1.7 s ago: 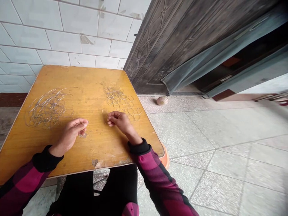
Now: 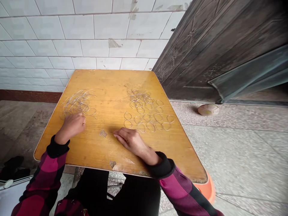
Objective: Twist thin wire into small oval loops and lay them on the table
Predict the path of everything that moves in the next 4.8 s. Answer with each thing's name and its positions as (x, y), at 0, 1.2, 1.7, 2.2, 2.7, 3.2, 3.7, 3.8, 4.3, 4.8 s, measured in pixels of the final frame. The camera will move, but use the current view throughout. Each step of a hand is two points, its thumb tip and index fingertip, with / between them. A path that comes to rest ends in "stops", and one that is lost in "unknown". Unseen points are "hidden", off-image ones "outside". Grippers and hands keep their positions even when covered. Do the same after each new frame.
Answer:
thin wire loop: (84, 117) (74, 110) (108, 118) (120, 128) (121, 126) (116, 129) (115, 125) stops
left hand: (82, 123)/(82, 126) (71, 103)/(68, 100) (105, 113)/(101, 112) (114, 135)/(125, 136) (112, 132)/(118, 130) (114, 125)/(113, 128) (113, 124)/(113, 127) (113, 124)/(113, 127) (113, 125)/(113, 126) (116, 127)/(119, 128)
right hand: (116, 135)/(113, 134) (113, 133)/(112, 135) (118, 127)/(113, 124) (123, 123)/(121, 118) (123, 123)/(119, 125) (120, 127)/(117, 125) (118, 126)/(116, 126) (118, 126)/(116, 126) (121, 125)/(118, 124) (120, 127)/(117, 123)

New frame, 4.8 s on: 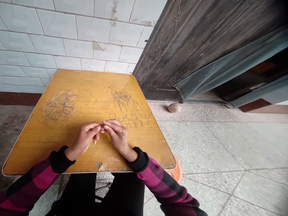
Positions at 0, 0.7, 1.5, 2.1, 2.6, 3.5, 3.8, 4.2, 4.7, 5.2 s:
thin wire loop: (102, 125) (101, 126) (98, 129) (96, 123) (100, 127) (101, 129) stops
left hand: (101, 127)/(104, 128) (98, 124)/(97, 125) (98, 123)/(96, 126) (98, 127)/(98, 130) (98, 130)/(100, 133) (98, 133)/(100, 137) (96, 133)/(98, 138) (96, 133)/(97, 137) (99, 132)/(100, 131) (97, 132)/(98, 136)
right hand: (105, 127)/(101, 123) (103, 131)/(100, 125) (101, 136)/(97, 131) (107, 138)/(102, 137) (104, 128)/(101, 120) (107, 135)/(102, 129) (106, 135)/(103, 135) (104, 132)/(103, 135) (103, 131)/(102, 132) (102, 130)/(101, 133)

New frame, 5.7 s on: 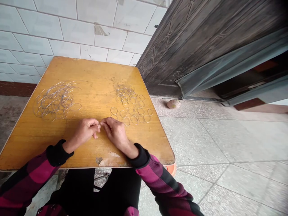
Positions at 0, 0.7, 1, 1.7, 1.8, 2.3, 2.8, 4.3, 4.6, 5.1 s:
thin wire loop: (101, 124) (106, 118) (101, 124) (99, 131) (99, 130) (97, 114) (100, 113) (99, 118) stops
left hand: (99, 126)/(99, 131) (100, 129)/(104, 121) (96, 121)/(98, 121) (100, 127)/(98, 133) (99, 125)/(97, 130) (95, 115)/(94, 121) (97, 117)/(97, 121) (99, 119)/(98, 121) (98, 116)/(98, 120) (97, 117)/(96, 122)
right hand: (102, 122)/(101, 125) (110, 112)/(111, 122) (108, 117)/(110, 126) (105, 120)/(101, 120) (106, 119)/(103, 115) (100, 122)/(97, 122) (106, 119)/(104, 119) (102, 122)/(100, 124) stops

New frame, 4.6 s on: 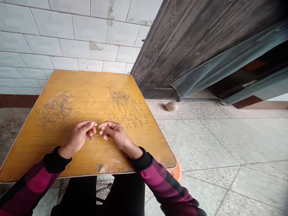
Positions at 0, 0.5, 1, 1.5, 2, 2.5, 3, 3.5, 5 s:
thin wire loop: (96, 124) (96, 125) (97, 125) (99, 125) (113, 118) (111, 108) (108, 101) (106, 105) (106, 105)
left hand: (96, 123)/(96, 126) (95, 124)/(94, 129) (97, 125)/(96, 129) (97, 126)/(97, 126) (96, 124)/(95, 122) (97, 126)/(96, 124) (97, 128)/(97, 127) (57, 122)/(59, 123) (84, 112)/(82, 116)
right hand: (100, 127)/(100, 129) (99, 128)/(98, 130) (100, 129)/(98, 128) (101, 127)/(101, 126) (117, 116)/(116, 117) (113, 108)/(111, 108) (113, 102)/(110, 102) (102, 119)/(99, 120) (99, 127)/(97, 121)

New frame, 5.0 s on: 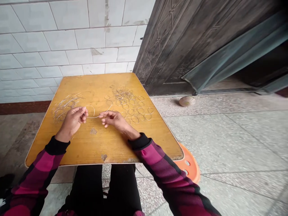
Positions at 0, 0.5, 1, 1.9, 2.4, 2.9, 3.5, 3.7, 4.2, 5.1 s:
thin wire loop: (91, 113) (102, 119) (100, 120) (97, 124) (95, 124) (95, 125) (100, 126) (100, 124) stops
left hand: (88, 108)/(87, 112) (96, 122)/(100, 122) (102, 122)/(103, 122) (96, 119)/(95, 117) (93, 117)/(93, 118) (96, 121)/(97, 121) (95, 123)/(98, 126) (95, 124)/(96, 128) (97, 126)/(99, 130) (96, 123)/(96, 129)
right hand: (102, 121)/(100, 117) (108, 110)/(106, 110) (103, 121)/(97, 118) (101, 129)/(93, 126) (101, 131)/(94, 129) (101, 131)/(98, 130) (105, 122)/(102, 114) (107, 126)/(101, 118) (106, 128)/(102, 123) (103, 123)/(105, 127)

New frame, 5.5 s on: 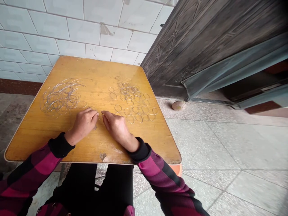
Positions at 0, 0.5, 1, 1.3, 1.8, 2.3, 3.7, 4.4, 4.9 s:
thin wire loop: (100, 114) (103, 113) (101, 123) (101, 125) (96, 126) (102, 116) (99, 109) (98, 112) (96, 111)
left hand: (96, 114)/(96, 119) (97, 116)/(99, 115) (100, 124)/(101, 127) (101, 125)/(100, 129) (101, 124)/(99, 127) (102, 120)/(100, 123) (98, 110)/(95, 113) (100, 111)/(99, 116) (97, 110)/(94, 114)
right hand: (103, 116)/(101, 116) (109, 112)/(105, 112) (107, 116)/(105, 118) (106, 119)/(103, 122) (106, 119)/(102, 116) (111, 114)/(106, 113) (103, 112)/(101, 112) (101, 115)/(100, 117) (99, 117)/(98, 116)

